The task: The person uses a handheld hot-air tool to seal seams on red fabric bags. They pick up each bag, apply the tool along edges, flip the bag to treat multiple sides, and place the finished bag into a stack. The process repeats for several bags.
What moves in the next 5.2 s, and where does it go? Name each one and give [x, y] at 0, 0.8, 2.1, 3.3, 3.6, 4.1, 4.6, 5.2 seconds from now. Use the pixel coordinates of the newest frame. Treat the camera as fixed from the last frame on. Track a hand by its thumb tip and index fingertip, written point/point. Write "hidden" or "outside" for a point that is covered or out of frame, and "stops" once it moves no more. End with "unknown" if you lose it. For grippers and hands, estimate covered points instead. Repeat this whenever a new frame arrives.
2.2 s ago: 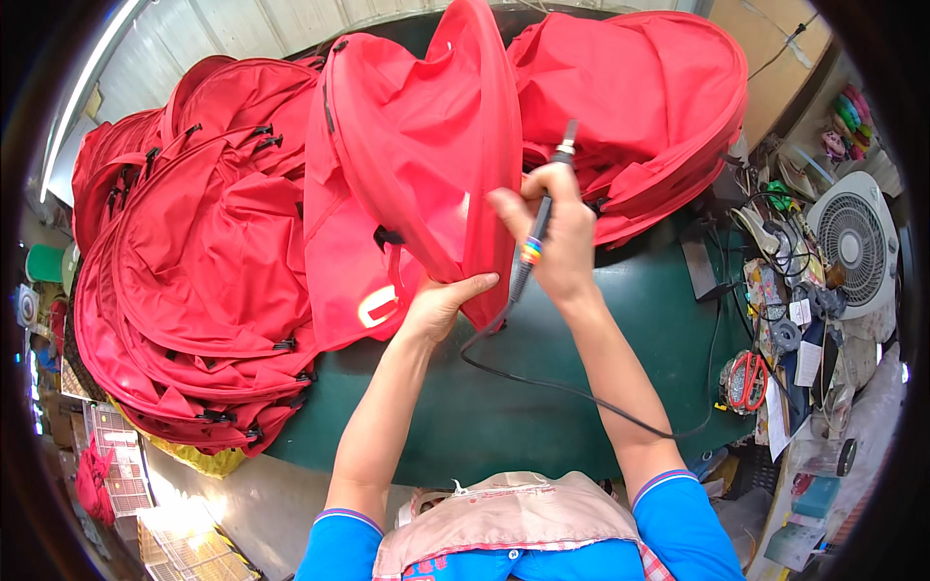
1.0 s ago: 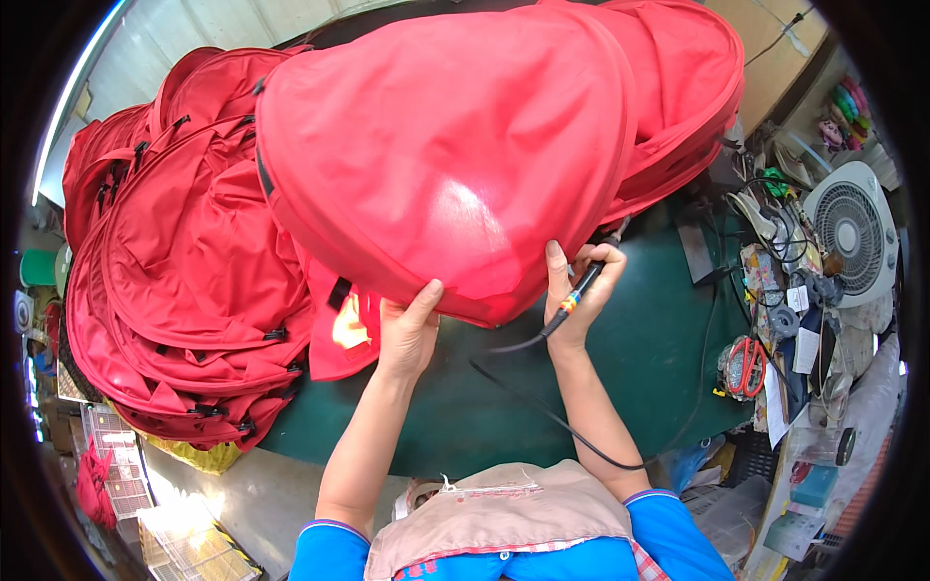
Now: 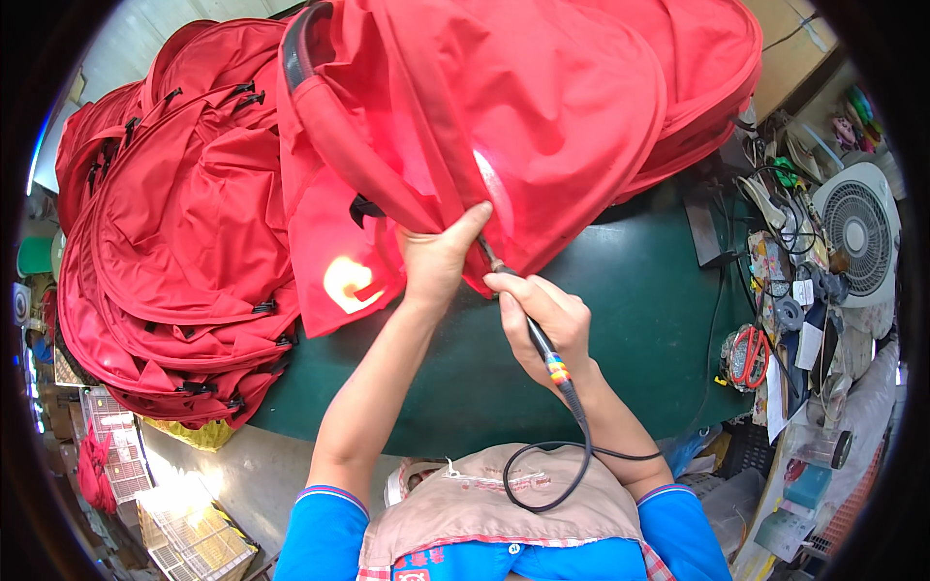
corded soldering iron: [532, 322] outside [549, 319] [531, 322] [506, 308] [706, 274] [724, 305] [649, 268]
red fabric canopy bag: [472, 138] [409, 142] [434, 108] [443, 101] [453, 100] [499, 100] [611, 56] [624, 43]
left hand: [484, 211]/[450, 174] [228, 280]/[199, 266] [465, 206]/[441, 178] [437, 185]/[434, 182] [447, 196]/[441, 191] [536, 210]/[525, 182] [687, 121]/[670, 125] [210, 299]/[176, 301]
right hand: [507, 288]/[494, 273] outside [521, 294]/[503, 272] [499, 307]/[484, 279] [475, 276]/[461, 257] [729, 272]/[694, 248] [744, 301]/[717, 278] [650, 256]/[627, 232]

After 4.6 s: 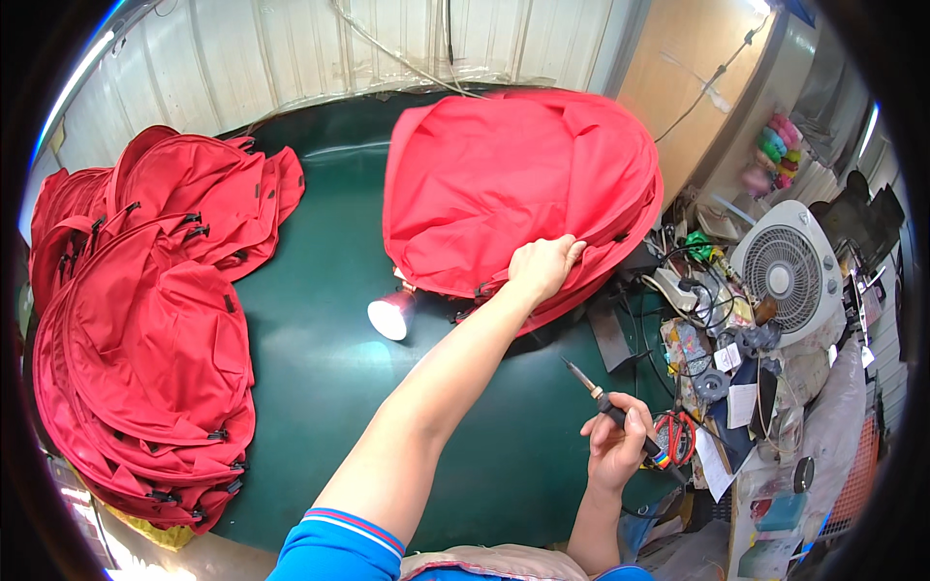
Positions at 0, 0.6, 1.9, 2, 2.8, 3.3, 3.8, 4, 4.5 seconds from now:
corded soldering iron: [616, 415] [528, 406] [746, 444] [746, 433] [773, 388] [794, 396] [775, 408] [758, 413] [752, 440]
folded white and yellow paper slip: [741, 405] [741, 405] [741, 405] [743, 401] [755, 385] [756, 394] [739, 400] [737, 402] [744, 417]
left hand: [580, 242]/[566, 246] [170, 417]/[140, 415] [256, 398]/[217, 392] [252, 399]/[214, 394] [240, 408]/[204, 411] [234, 416]/[201, 425] [236, 418]/[202, 426] [238, 417]/[205, 424] [239, 415]/[215, 420]
right hand: [636, 408]/[607, 394] [528, 397]/[507, 378] [730, 432]/[740, 434] [732, 426]/[747, 423] [768, 382]/[778, 375] [803, 381]/[815, 375] [771, 410]/[786, 391] [742, 406]/[768, 394] [747, 441]/[755, 432]

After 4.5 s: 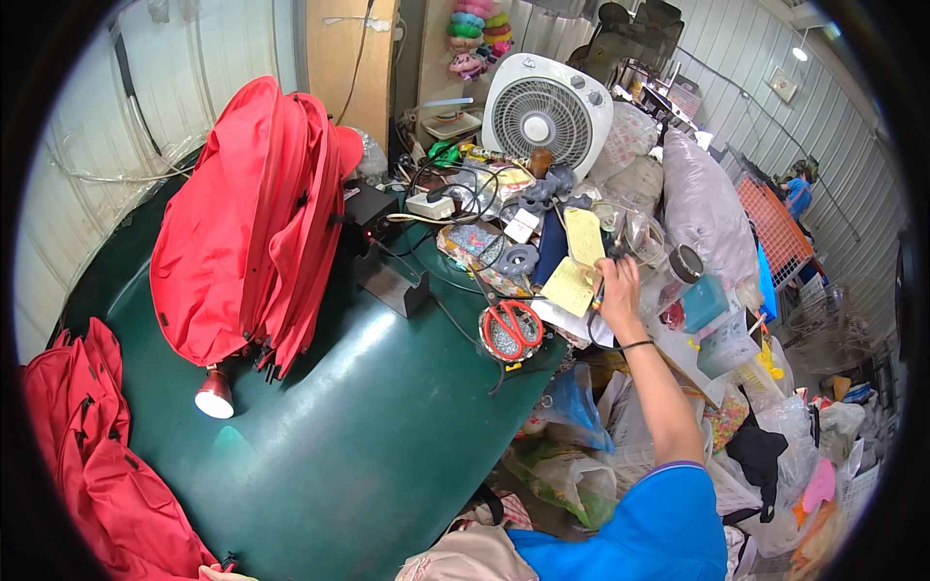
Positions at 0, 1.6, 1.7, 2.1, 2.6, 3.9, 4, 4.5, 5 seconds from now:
corded soldering iron: [606, 273] [213, 486] [213, 509] [236, 448] [239, 361] [279, 424] [294, 419] [318, 418] [305, 475]
red fabric canopy bag: [124, 511] [133, 494] [127, 490] [115, 477] [157, 411] [166, 432] [172, 426] [176, 421] [183, 396]
left hand: [201, 560]/[196, 577] [244, 523]/[234, 522] [254, 531]/[246, 510] [213, 549]/[188, 537] [234, 455]/[221, 434] [242, 472]/[227, 456] [237, 479]/[219, 463] [231, 461]/[193, 451] [221, 430]/[187, 420]
right hand: [602, 277]/[602, 265] [208, 531]/[203, 503] [201, 539]/[198, 513] [198, 472]/[225, 468] [212, 381]/[229, 366] [253, 429]/[268, 410] [260, 425]/[281, 406] [296, 427]/[310, 406] [294, 477]/[272, 473]

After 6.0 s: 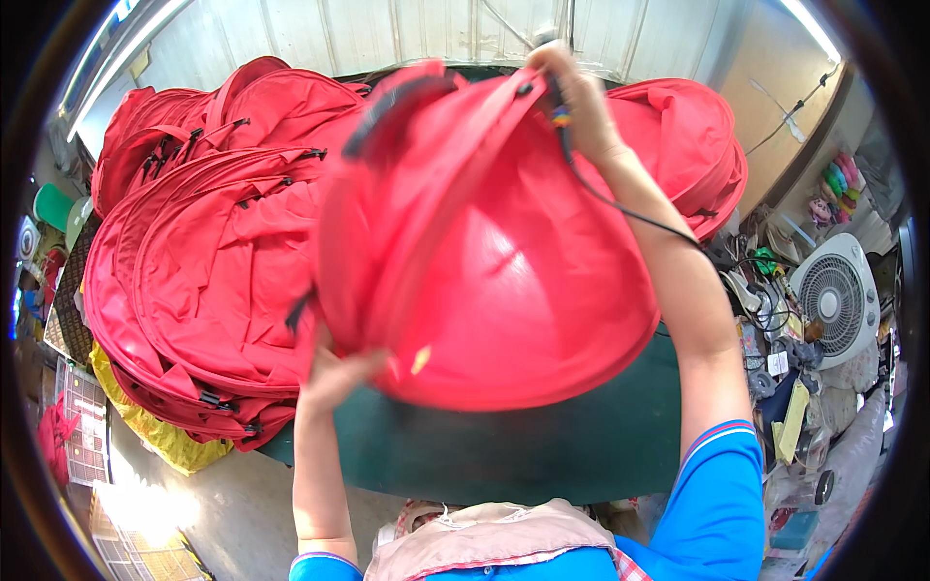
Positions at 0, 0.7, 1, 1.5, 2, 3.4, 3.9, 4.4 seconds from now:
corded soldering iron: [554, 84] [574, 154] [610, 225] [550, 393] [567, 373] [530, 371] [705, 373] [711, 390]
red fabric canopy bag: [480, 247] [479, 207] [477, 211] [490, 222] [486, 219] [505, 213] [522, 206] [644, 164]
left hand: [365, 349]/[349, 314] [468, 285]/[466, 254] [496, 308]/[475, 272] [486, 305]/[475, 277] [497, 313]/[485, 288] [487, 289]/[481, 290] [553, 284]/[548, 259] [702, 205]/[696, 199]
right hand: [530, 90]/[532, 67] [544, 153]/[561, 132] [586, 219]/[597, 207] [533, 378]/[523, 357] [533, 362]/[526, 362] [508, 350]/[497, 339] [718, 370]/[698, 352] [724, 389]/[708, 374]

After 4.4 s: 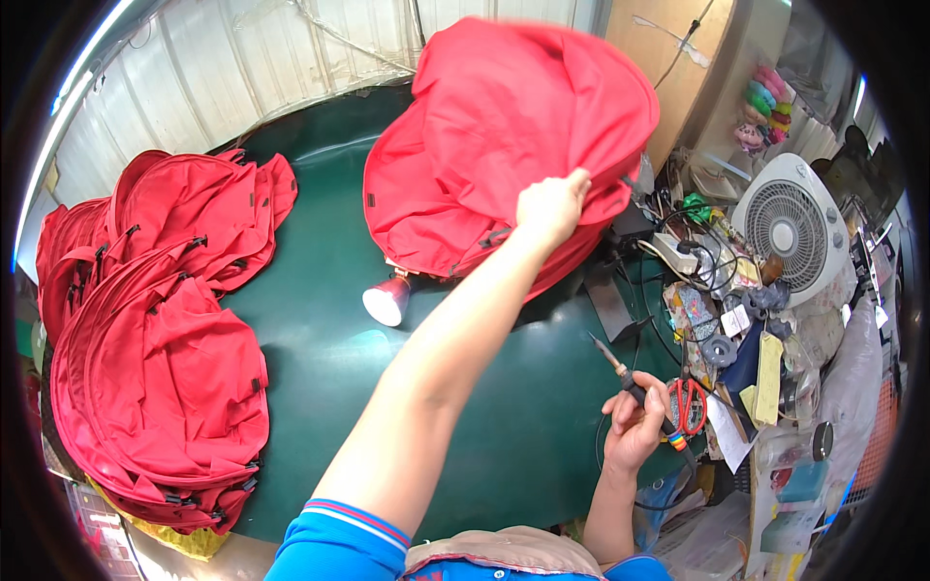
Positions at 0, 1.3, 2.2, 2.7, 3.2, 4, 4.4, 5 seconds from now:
corded soldering iron: [641, 395] [460, 375] [274, 467] [398, 300] [346, 320] [356, 398] [407, 367] [458, 385]
red fabric canopy bag: [509, 153] [443, 163] stops
red fabric canopy bag: [167, 378] [157, 398] [173, 422] [239, 260] [253, 291] [249, 296] [286, 301] [301, 305]
left hand: [589, 179]/[583, 172] [219, 459]/[203, 466] [278, 473]/[284, 445] [232, 358]/[235, 335] [318, 370]/[309, 344] [321, 377]/[313, 357] [293, 401]/[288, 383] [312, 378]/[288, 356]
right hand: [658, 391]/[633, 378] [477, 371]/[457, 348] [243, 488]/[251, 484] [346, 293]/[387, 277] [318, 311]/[328, 291] [329, 381]/[330, 398] [367, 360]/[378, 341] [432, 380]/[440, 347]

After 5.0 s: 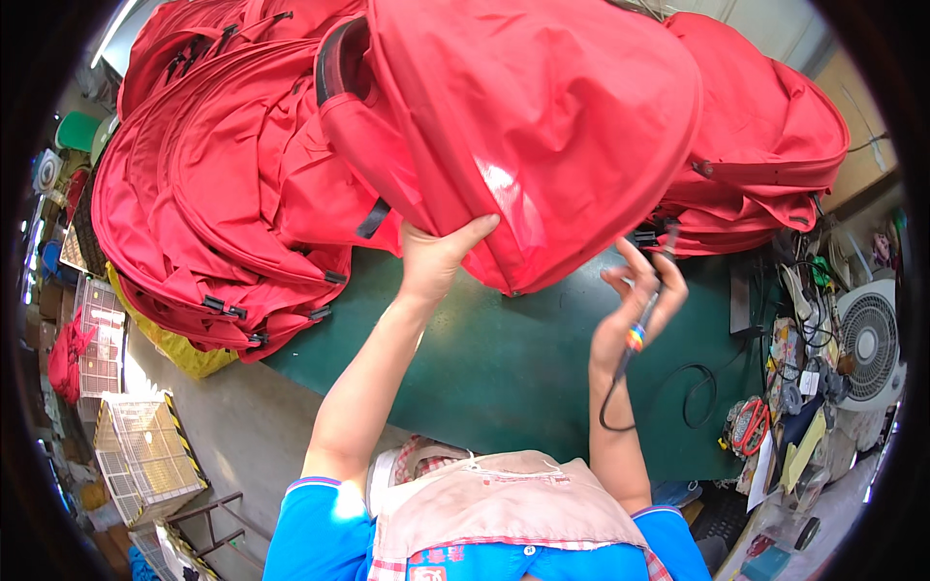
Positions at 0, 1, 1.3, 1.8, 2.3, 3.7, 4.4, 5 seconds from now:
corded soldering iron: [652, 293] [713, 87] [598, 11] [639, 42] [666, 173] [656, 224] [541, 323] [724, 358]
red fabric canopy bag: [509, 138] [510, 147] [484, 182] [448, 88] [461, 121] [478, 123] [561, 143] [600, 67]
left hand: [491, 216]/[468, 182] [512, 278]/[489, 222] [368, 327]/[350, 258] [404, 169]/[454, 134] [473, 233]/[459, 193] [451, 234]/[446, 211] [516, 220]/[509, 215] [597, 113]/[588, 104]
right hand: [637, 276]/[646, 250] [662, 55]/[642, 58] [577, 15]/outside [593, 34]/outside [629, 158]/[648, 149] [608, 206]/[628, 202] [522, 296]/[509, 281] [734, 348]/[711, 329]

